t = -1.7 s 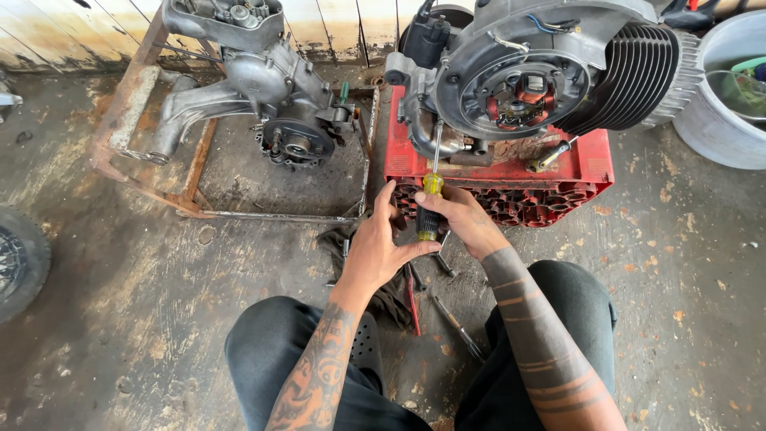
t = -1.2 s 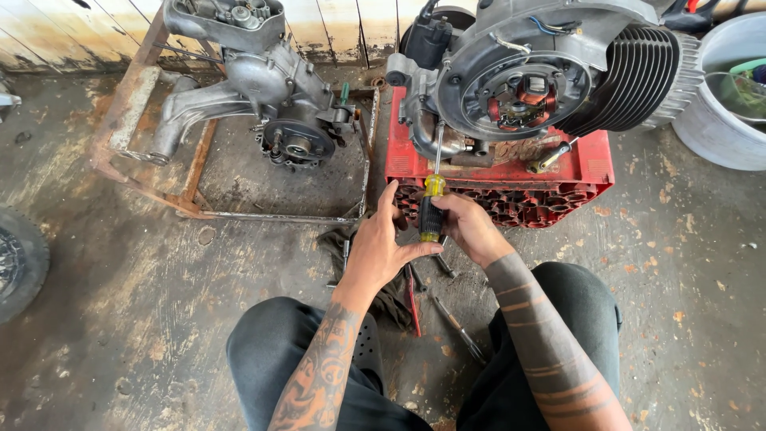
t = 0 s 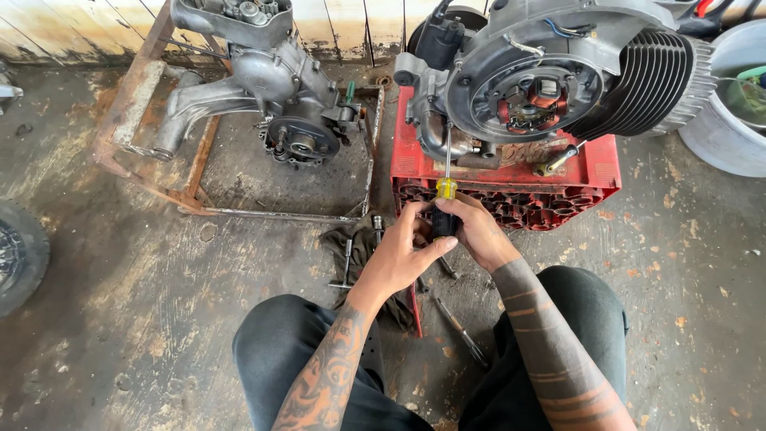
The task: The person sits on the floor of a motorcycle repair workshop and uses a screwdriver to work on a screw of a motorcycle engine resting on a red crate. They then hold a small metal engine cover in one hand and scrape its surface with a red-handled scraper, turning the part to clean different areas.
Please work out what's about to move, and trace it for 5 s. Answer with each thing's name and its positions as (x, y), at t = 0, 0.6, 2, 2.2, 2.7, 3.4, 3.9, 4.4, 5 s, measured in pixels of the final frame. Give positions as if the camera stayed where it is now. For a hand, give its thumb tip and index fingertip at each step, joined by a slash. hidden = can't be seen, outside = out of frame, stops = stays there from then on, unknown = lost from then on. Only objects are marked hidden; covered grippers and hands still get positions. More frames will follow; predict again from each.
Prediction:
left hand: (448, 242)/(429, 208) (450, 243)/(429, 208) (421, 223)/(434, 214) (427, 226)/(425, 213) (421, 220)/(431, 216) (426, 231)/(436, 230) (431, 232)/(444, 231) (439, 232)/(452, 230) (444, 232)/(457, 229)
right hand: (438, 199)/(433, 194) (439, 201)/(434, 197) (434, 199)/(422, 195) (428, 197)/(425, 198) (434, 199)/(427, 189) (419, 206)/(425, 208) (427, 201)/(432, 208) (433, 206)/(436, 205) (439, 206)/(441, 205)

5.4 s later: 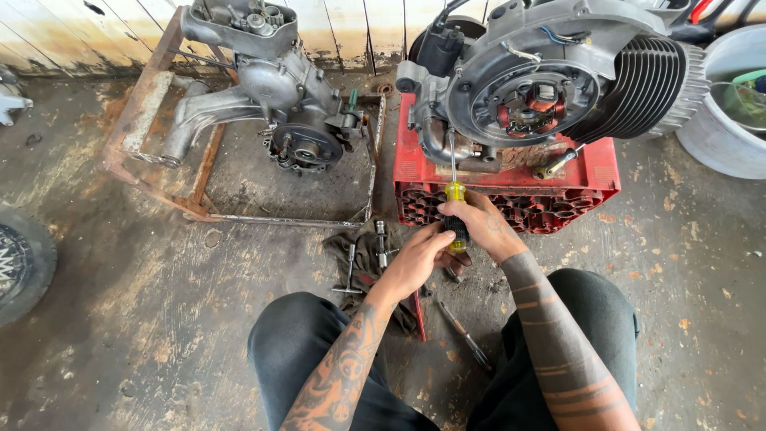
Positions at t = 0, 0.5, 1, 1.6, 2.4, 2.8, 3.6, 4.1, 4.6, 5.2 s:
yellow and black screwdriver: (455, 195) (457, 195) (460, 193) (456, 194) (452, 192) (453, 193) (444, 198) (443, 197) (441, 197) (437, 194)
left hand: (449, 234)/(462, 232) (454, 234)/(466, 230) (457, 234)/(470, 234) (464, 240)/(460, 240) (459, 237)/(459, 231) (463, 238)/(458, 233) (446, 230)/(452, 232) (447, 236)/(441, 231) (439, 233)/(444, 232) (431, 225)/(439, 224)
right hand: (442, 209)/(445, 206) (447, 211)/(448, 210) (448, 211)/(449, 208) (441, 203)/(452, 201) (452, 197)/(452, 203) (447, 197)/(445, 201) (442, 199)/(433, 206) (440, 201)/(437, 203) (436, 203)/(431, 208) (442, 202)/(440, 200)

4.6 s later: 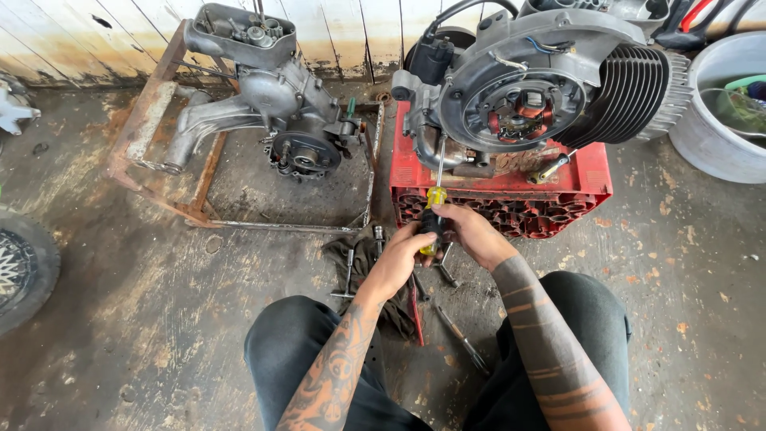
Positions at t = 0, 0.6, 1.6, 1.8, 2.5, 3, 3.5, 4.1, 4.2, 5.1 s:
left hand: (434, 235)/(440, 234) (426, 227)/(434, 226) (434, 230)/(424, 218) (431, 233)/(426, 224) (428, 228)/(429, 220) (437, 235)/(432, 225) (428, 233)/(436, 226) (430, 234)/(436, 226) (431, 234)/(435, 227) (434, 231)/(441, 223)

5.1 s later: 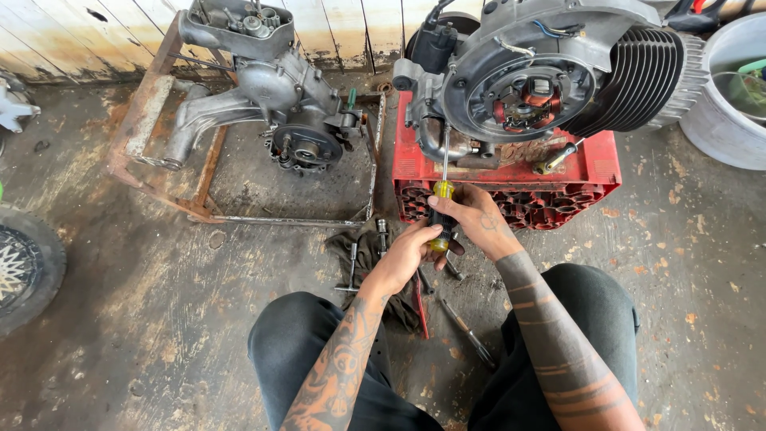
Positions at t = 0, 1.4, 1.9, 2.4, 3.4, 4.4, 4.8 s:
yellow and black screwdriver: (444, 194) (449, 193) (458, 192) (458, 196) (459, 204) (496, 266) (508, 283)
small metal engine cover: (440, 144) (440, 144) (440, 144) (451, 143) (446, 145) (453, 197) (423, 224)
small dark screw: hidden hidden hidden hidden hidden (438, 180) (414, 205)
left hand: (437, 226)/(444, 218) (447, 230)/(458, 224) (434, 180)/(410, 138) (459, 164)/(442, 121) (443, 161)/(438, 133) (437, 196)/(442, 169) (412, 216)/(416, 195)
right hand: (428, 200)/(443, 204) (444, 196)/(444, 196) (440, 194)/(453, 196) (443, 199)/(455, 199) (444, 209)/(457, 202) (473, 279)/(489, 253) (497, 298)/(503, 273)

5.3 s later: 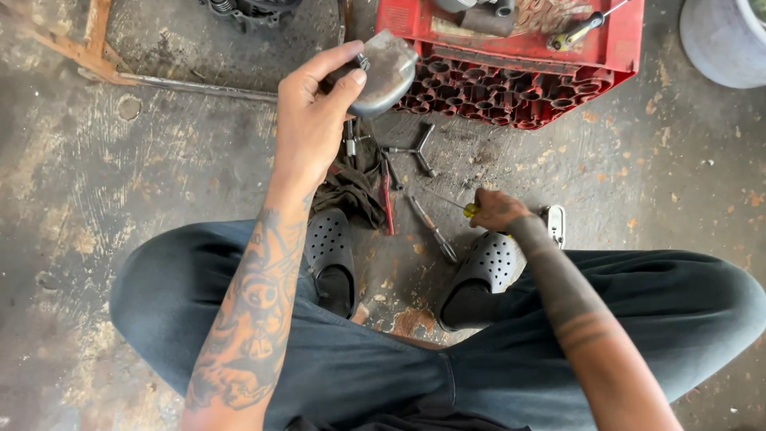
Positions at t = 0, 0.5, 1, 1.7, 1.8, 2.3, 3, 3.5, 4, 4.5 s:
yellow and black screwdriver: (470, 211) (444, 214) (436, 217) stops
small metal engine cover: (383, 75) (351, 71) (380, 74) (442, 109) (454, 115) (465, 126) (430, 115) (469, 134) (522, 170) (548, 202)
small dark screw: (361, 61) (331, 63) (361, 66) (428, 124) (440, 131) (447, 146) (500, 113) hidden hidden hidden
left hand: (362, 82)/(360, 47) (330, 82)/(328, 50) (358, 80)/(358, 51) (416, 138)/(433, 96) (427, 148)/(445, 111) (435, 161)/(458, 128) (399, 141)/(410, 104) (445, 148)/(462, 113) (508, 180)/(524, 164) (539, 205)/(548, 195)
right hand: (476, 222)/(481, 209) (448, 222)/(453, 205) (427, 185)/(429, 171) (432, 139)/(450, 114) (435, 144)/(452, 125) (444, 153)/(458, 143) (495, 123)/(501, 111) (547, 205)/(551, 207) (535, 222)/(535, 218) (558, 217)/(558, 216)

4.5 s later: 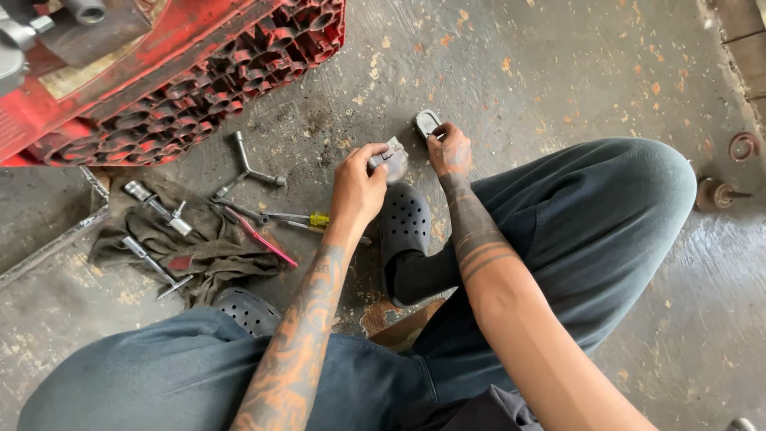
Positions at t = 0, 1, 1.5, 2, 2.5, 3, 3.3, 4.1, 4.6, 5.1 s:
small metal engine cover: (390, 160) (366, 150) (277, 176) (145, 236) (69, 306) (64, 328) (53, 342) outside outside outside
red-handled scraper: (260, 238) (260, 238) (260, 238) (260, 238) (260, 238) (268, 222) (271, 231) outside outside outside
left hand: (385, 169)/(388, 150) (358, 160)/(359, 139) (267, 199)/(257, 164) (133, 284)/(143, 243) (51, 316)/(85, 278) (28, 347)/(76, 304) outside/(61, 306) outside unknown
right hand: (433, 139)/(434, 136) (431, 130)/(432, 122) (280, 138)/(277, 121) (162, 231)/(163, 210) (200, 215)/(201, 207) (288, 248)/(296, 224) (293, 256)/(293, 240) (1, 239)/(6, 210) outside outside

